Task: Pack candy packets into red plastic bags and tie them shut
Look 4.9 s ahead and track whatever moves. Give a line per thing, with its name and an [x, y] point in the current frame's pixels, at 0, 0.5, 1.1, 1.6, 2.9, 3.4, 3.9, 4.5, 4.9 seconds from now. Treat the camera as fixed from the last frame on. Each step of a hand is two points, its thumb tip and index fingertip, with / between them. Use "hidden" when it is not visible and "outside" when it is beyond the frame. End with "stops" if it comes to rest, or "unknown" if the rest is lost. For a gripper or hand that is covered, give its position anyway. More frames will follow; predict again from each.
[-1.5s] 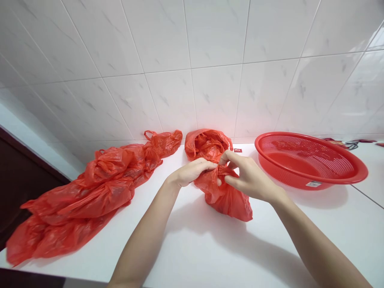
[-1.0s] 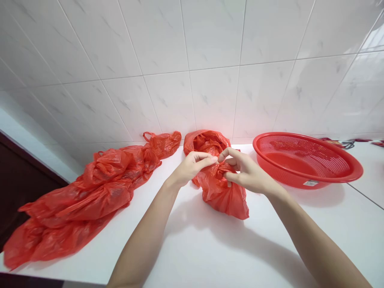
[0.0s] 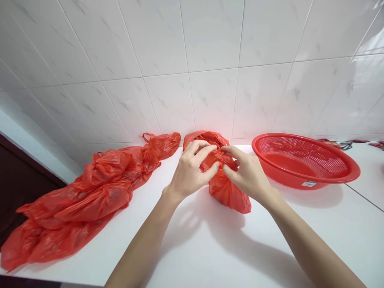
filled red plastic bag: [227, 187] [227, 190] [226, 188] [229, 193] [222, 190] [219, 191] [215, 189] [224, 219] [220, 215]
left hand: [216, 161]/[220, 149] [218, 165]/[219, 146] [209, 154]/[213, 155] [214, 166]/[226, 159] [210, 158]/[213, 154] [206, 158]/[203, 154] [205, 151]/[200, 148] [223, 164]/[224, 157] [227, 169]/[229, 163]
right hand: [225, 164]/[219, 150] [227, 166]/[215, 153] [227, 164]/[217, 155] [230, 165]/[223, 173] [218, 166]/[214, 169] [235, 196]/[234, 205] [238, 189]/[239, 195] [236, 167]/[238, 171] [227, 172]/[233, 165]

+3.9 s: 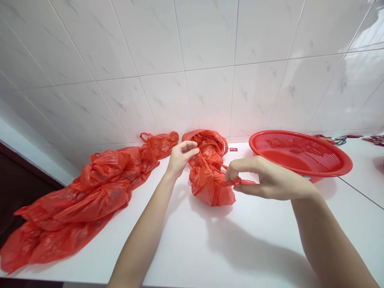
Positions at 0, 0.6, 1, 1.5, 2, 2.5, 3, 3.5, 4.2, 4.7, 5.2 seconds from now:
filled red plastic bag: [212, 186] [220, 213] [217, 209] [221, 209] [235, 218] [234, 214] [236, 214] [236, 210] [236, 205] [235, 207] [235, 208]
left hand: [202, 150]/[197, 146] [219, 160]/[220, 154] [223, 166]/[225, 160] [233, 173]/[236, 154] [253, 193]/[249, 178] [251, 178]/[253, 181] [246, 174]/[255, 186] [253, 188]/[248, 181] [243, 184]/[239, 184] [245, 179]/[237, 188] [242, 173]/[237, 189]
right hand: [235, 185]/[235, 190] [231, 163]/[234, 167] [223, 169]/[228, 161] [232, 164]/[227, 158] [249, 150]/[253, 145] [250, 156]/[257, 145] [256, 156]/[255, 148] [253, 146]/[252, 147] [251, 148]/[243, 142] [248, 144]/[238, 135] [245, 151]/[242, 140]

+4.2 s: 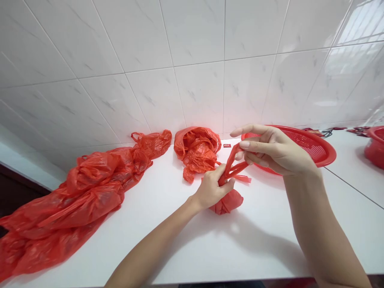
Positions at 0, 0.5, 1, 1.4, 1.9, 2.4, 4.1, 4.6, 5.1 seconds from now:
filled red plastic bag: [227, 200] [226, 202] [226, 203] [226, 205] [52, 164] hidden [65, 185] stops
red plastic bag: hidden hidden hidden hidden hidden hidden [181, 134] [163, 152] [201, 172]
left hand: [235, 179]/[231, 180] [236, 175]/[229, 184] [232, 169]/[228, 185] [234, 173]/[223, 185] [3, 103]/[50, 117] unknown
right hand: [238, 143]/[231, 137] [236, 139]/[226, 132] [234, 147]/[231, 136] [245, 135]/[243, 130] [247, 136]/[245, 133] [231, 183]/[230, 184] [212, 185]/[204, 170] [191, 157]/[191, 151] [214, 170]/[211, 167]

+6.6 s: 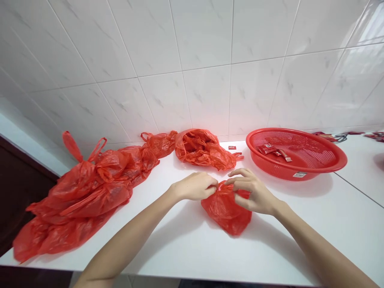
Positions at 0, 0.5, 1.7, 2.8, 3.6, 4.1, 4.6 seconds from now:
red plastic bag: [227, 210] [234, 206] [220, 198] [238, 183] stops
red plastic colander: [295, 153] [295, 153] [295, 153] [294, 151] [284, 135] [277, 124] [273, 119]
left hand: [211, 188]/[208, 197] [232, 204]/[233, 208] [198, 223]/[210, 212] [215, 188]/[226, 179] [214, 173]/[225, 177] [206, 177]/[216, 177] [210, 176]/[221, 176]
right hand: [235, 193]/[234, 198] [235, 184]/[230, 188] [223, 193]/[224, 188] [273, 154]/[260, 159] unknown

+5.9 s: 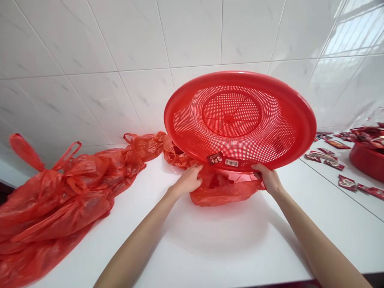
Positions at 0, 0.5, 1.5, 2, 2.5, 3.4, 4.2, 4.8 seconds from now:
red plastic bag: [225, 189] [227, 191] [225, 190] [221, 189] [221, 195] [210, 193] [212, 198] [211, 198]
red plastic colander: [239, 120] [254, 108] [302, 158] [300, 160] stops
red candy packet with white label: [232, 163] [232, 163] [232, 163] [232, 163] [232, 163] [232, 163] [209, 192] [211, 187]
left hand: [198, 179]/[209, 168] [199, 179]/[209, 165] [199, 181]/[207, 165] [202, 180]/[209, 163] [205, 193]/[211, 188] [187, 183]/[195, 178] [206, 204]/[205, 192] [210, 198]/[214, 185]
right hand: [252, 166]/[262, 174] [254, 162]/[263, 171] [273, 157]/[271, 159] [243, 160]/[240, 165] [238, 187]/[233, 168] [239, 177]/[235, 155] [218, 203]/[217, 194] [220, 196]/[222, 194]

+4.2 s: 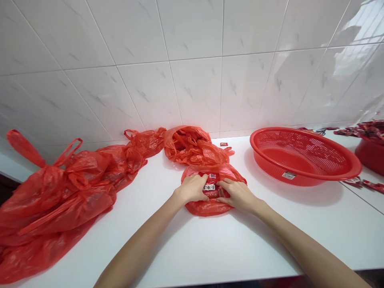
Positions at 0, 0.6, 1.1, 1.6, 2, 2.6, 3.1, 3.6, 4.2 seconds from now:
long red candy packet: hidden hidden hidden [216, 192] [216, 192] [215, 193] [213, 187] [214, 188] [223, 183]
left hand: [207, 200]/[206, 187] [211, 194]/[215, 181] [212, 194]/[214, 185] [211, 198]/[212, 180] [210, 197]/[211, 183] [202, 187]/[209, 183] [208, 192]/[211, 190] [209, 191]/[212, 190] [211, 201]/[201, 212]
right hand: [219, 199]/[218, 190] [220, 191]/[223, 190] [222, 193]/[223, 191] [222, 193]/[220, 189] [223, 194]/[220, 189] [222, 193]/[222, 193] [224, 185]/[222, 190] [216, 190]/[215, 190] [222, 183]/[223, 181]

